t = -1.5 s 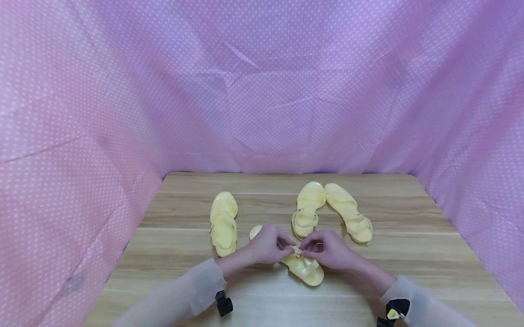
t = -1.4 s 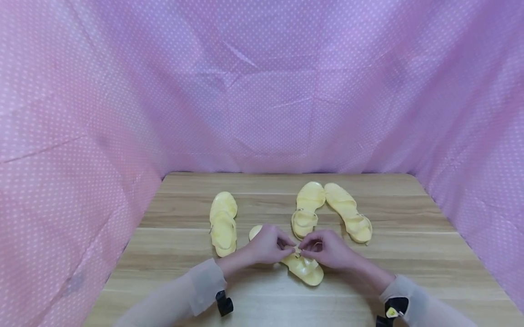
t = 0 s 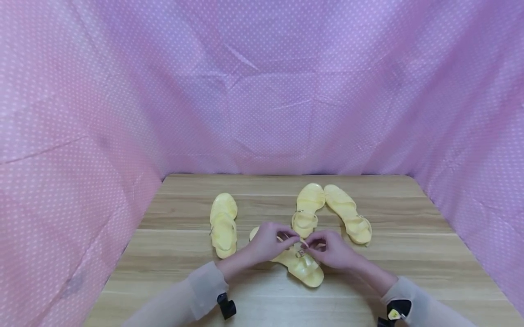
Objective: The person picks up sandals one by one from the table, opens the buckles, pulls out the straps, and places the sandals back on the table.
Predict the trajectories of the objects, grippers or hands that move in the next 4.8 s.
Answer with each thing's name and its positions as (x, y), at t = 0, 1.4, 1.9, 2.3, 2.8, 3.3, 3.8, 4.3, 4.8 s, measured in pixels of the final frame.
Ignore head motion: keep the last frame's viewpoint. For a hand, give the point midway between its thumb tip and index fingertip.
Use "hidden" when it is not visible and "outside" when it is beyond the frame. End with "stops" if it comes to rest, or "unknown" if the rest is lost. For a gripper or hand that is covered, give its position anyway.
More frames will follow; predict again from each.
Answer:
left hand: (299, 242) (294, 265) (296, 265) (295, 264) (294, 263) (293, 259) (290, 255) stops

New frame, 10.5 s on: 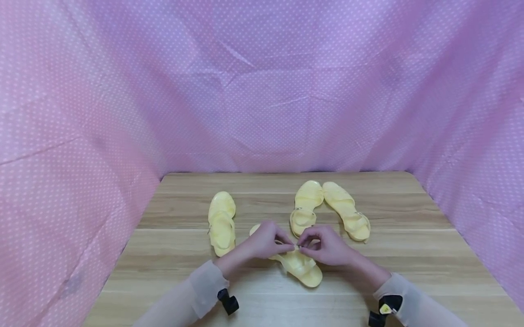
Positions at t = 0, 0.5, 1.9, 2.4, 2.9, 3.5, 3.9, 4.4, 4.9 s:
yellow jelly sandal: (287, 257) (287, 258) (284, 253) (275, 236) (264, 221) (260, 215) stops
left hand: (293, 251) (294, 250) (272, 228) (270, 210) (264, 196) (262, 191) (274, 184) (313, 180) (307, 192)
right hand: (297, 252) (298, 251) (298, 275) (282, 259) (266, 239) (260, 233) (264, 226) (301, 217) (295, 221)

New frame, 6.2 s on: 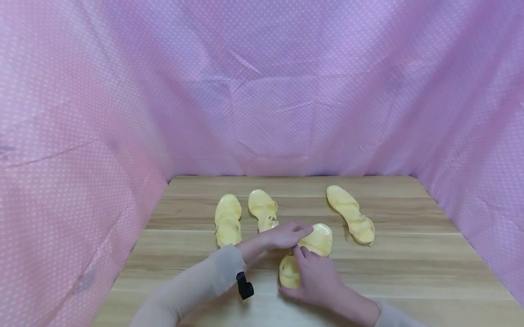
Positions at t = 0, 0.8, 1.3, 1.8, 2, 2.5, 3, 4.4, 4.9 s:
left hand: (312, 231) (289, 262) (293, 264) stops
right hand: (285, 274) (290, 261) (294, 263) stops

